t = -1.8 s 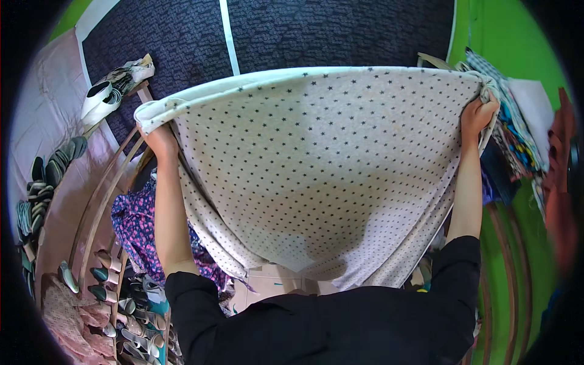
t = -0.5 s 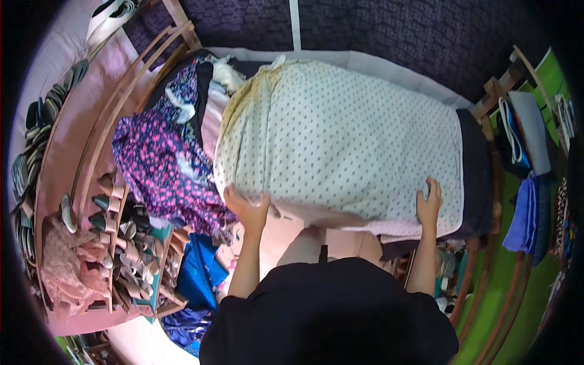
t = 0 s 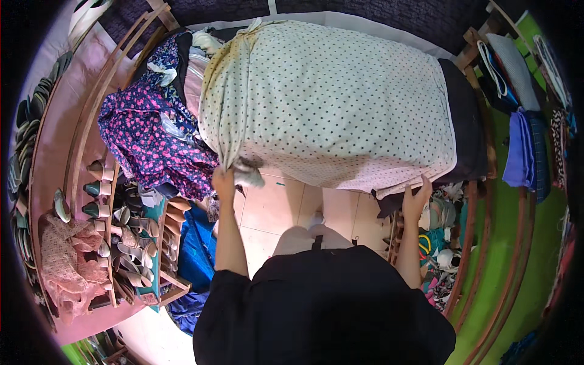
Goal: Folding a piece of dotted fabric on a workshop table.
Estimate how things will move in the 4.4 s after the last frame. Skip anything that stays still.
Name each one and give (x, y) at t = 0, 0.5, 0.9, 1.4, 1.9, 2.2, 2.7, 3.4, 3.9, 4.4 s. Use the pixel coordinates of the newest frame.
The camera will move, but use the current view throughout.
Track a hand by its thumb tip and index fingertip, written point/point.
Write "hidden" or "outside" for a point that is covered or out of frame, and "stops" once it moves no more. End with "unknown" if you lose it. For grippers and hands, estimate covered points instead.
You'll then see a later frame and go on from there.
white star-dotted fabric: (328, 108) (299, 138) (299, 138) (320, 150) (309, 191) (333, 205) (341, 199) (325, 180) (320, 226) (336, 273)
left hand: (229, 169)/(227, 165) (166, 183)/(175, 173) (156, 200)/(153, 200) (250, 240)/(268, 221) (177, 255)/(194, 229) (208, 240)/(221, 218) (292, 272)/(297, 248) (273, 271)/(286, 259) (241, 295)/(245, 285) (271, 323)/(272, 320)
right hand: (409, 186)/(423, 175) (275, 225)/(284, 196) (281, 226)/(277, 212) (275, 259)/(269, 241) (372, 242)/(370, 233) (418, 221)/(423, 209) (317, 272)/(329, 267) (297, 301)/(304, 289) (327, 314)/(325, 311) (304, 334)/(312, 332)

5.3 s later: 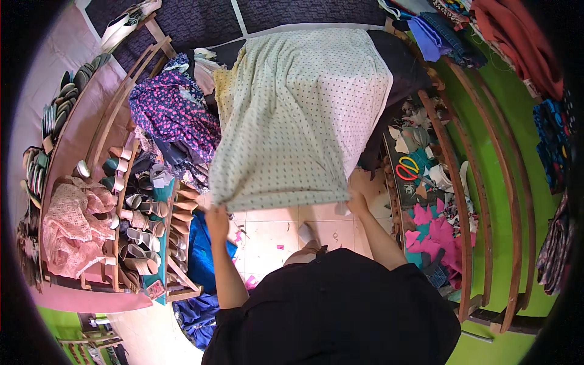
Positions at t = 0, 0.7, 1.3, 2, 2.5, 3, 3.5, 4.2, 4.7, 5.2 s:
white star-dotted fabric: (297, 114) (318, 150) (301, 128) (281, 220) (298, 164) (302, 153) (293, 155) (284, 165) (297, 118) (314, 177)
left hand: (223, 205)/(223, 211) (271, 273)/(270, 277) (277, 192)/(277, 177) (200, 196)/(211, 194) (148, 127)/(153, 126) (133, 113)/(137, 109) (117, 125)/(118, 120) (122, 125)/(125, 122) (147, 134)/(147, 122) (266, 182)/(272, 190)
right hand: (345, 200)/(344, 191) (363, 262)/(363, 261) (290, 244)/(271, 232) (332, 147)/(323, 146) (396, 134)/(392, 121) (428, 114)/(426, 110) (420, 135)/(422, 116) (391, 132)/(398, 128) (434, 60)/(433, 58) (353, 148)/(353, 155)

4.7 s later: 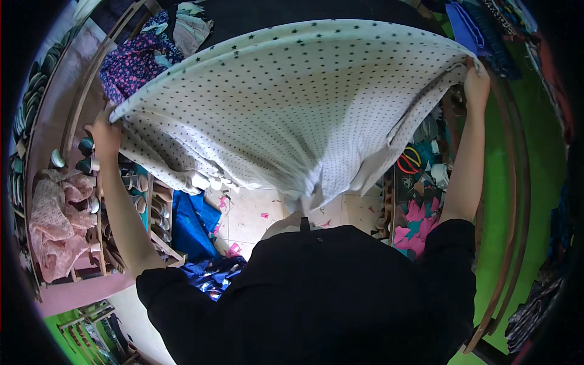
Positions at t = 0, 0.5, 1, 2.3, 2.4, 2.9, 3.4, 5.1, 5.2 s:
white star-dotted fabric: (292, 105) (306, 160) (273, 118) (289, 85) (279, 89) (292, 89) (338, 53) (314, 60) (316, 56)
left hand: (113, 119)/(112, 105) (251, 159)/(257, 168) (282, 156)/(283, 113) (263, 79)/(286, 63) (257, 71)/(275, 51) (196, 78)/(209, 64) (255, 88)/(240, 66) (197, 52)/(201, 43) (207, 46)/(207, 31)
right hand: (470, 60)/(468, 56) (353, 133)/(353, 140) (275, 146)/(265, 142) (290, 144)/(278, 100) (297, 150)/(284, 112) (381, 91)/(384, 88) outside (448, 28)/(458, 19) (451, 38)/(461, 29)

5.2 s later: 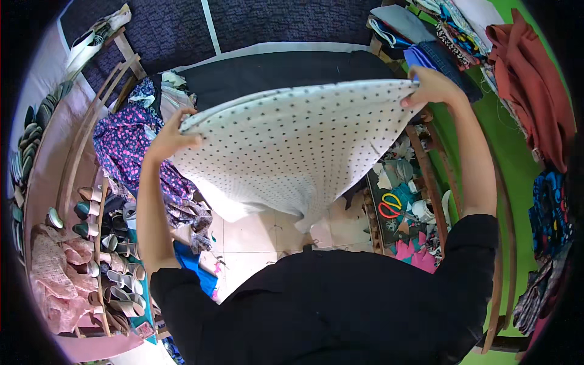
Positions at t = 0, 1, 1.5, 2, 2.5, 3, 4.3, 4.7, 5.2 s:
white star-dotted fabric: (292, 141) (283, 89) (287, 41) (284, 72) (286, 87) (277, 79) (306, 94) (309, 81) (311, 67)
left hand: (196, 132)/(194, 116) (187, 61)/(164, 53) (217, 5)/(179, 5) (229, 41)/(224, 39) (239, 42)/(234, 43) (261, 53)/(246, 40) (324, 156)/(323, 150) (281, 71)/(282, 66) (293, 32)/(295, 44)
right hand: (407, 97)/(416, 84) (413, 44)/(428, 47) (386, 2)/(415, 15) (338, 28)/(352, 24) (325, 45)/(326, 27) (269, 30)/(261, 27) (319, 24)/(312, 25) (321, 21)/(315, 20) (319, 17)/(315, 19)

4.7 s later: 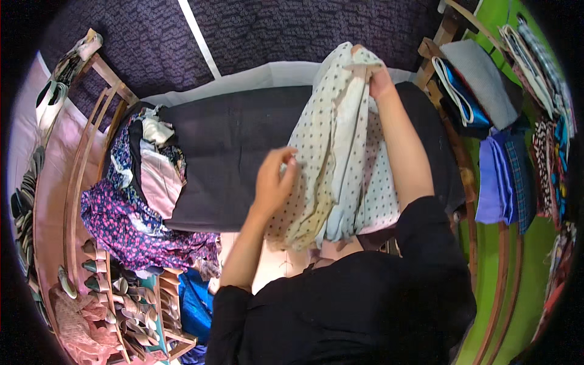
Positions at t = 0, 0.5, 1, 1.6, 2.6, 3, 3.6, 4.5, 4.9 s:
white star-dotted fabric: (336, 155) (342, 140) (330, 156) (334, 166) (339, 181) (340, 180) (339, 180) (334, 182) (332, 210)
left hand: (295, 159)/(297, 149) (317, 70)/(320, 83) (298, 88)/(284, 83) (243, 224)/(230, 216) (291, 244)/(278, 230) (296, 246)/(295, 230) (300, 259)/(300, 240) (286, 264)/(289, 260) (291, 281)/(292, 274)
right hand: (364, 55)/(354, 51) (362, 51)/(355, 54) (347, 90)/(345, 88) (380, 192)/(379, 188) (338, 241)/(343, 238) (327, 233)/(333, 221) (342, 257)/(345, 236) (340, 249)/(341, 246) (342, 282)/(341, 278)

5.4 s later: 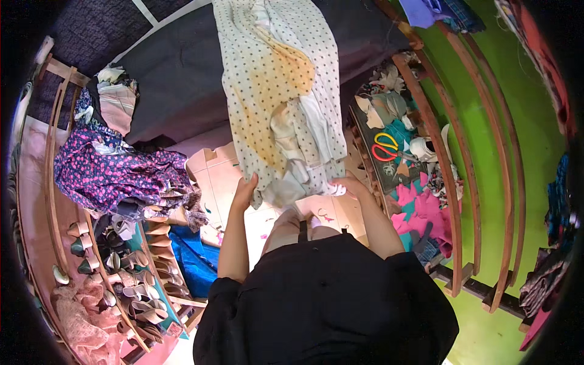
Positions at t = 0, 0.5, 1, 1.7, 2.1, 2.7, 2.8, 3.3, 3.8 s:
white star-dotted fabric: (283, 100) (297, 122) (299, 107) (275, 40) (275, 37) (275, 36) (275, 26) (277, 63) (267, 30)
left hand: (257, 173)/(259, 170) (251, 201)/(246, 191) (229, 212)/(235, 194) (226, 58)/(229, 64) (242, 99)/(217, 86) (218, 104)/(219, 83) (205, 88)/(206, 68) (186, 144)/(181, 129) (170, 80)/(151, 80)
right hand: (330, 181)/(328, 175) (368, 194)/(371, 177) (419, 187)/(396, 170) (335, 41)/(336, 45) (325, 85)/(334, 75) (343, 60)/(347, 47) (348, 46)/(346, 36) (394, 116)/(377, 82) (383, 40)/(380, 26)

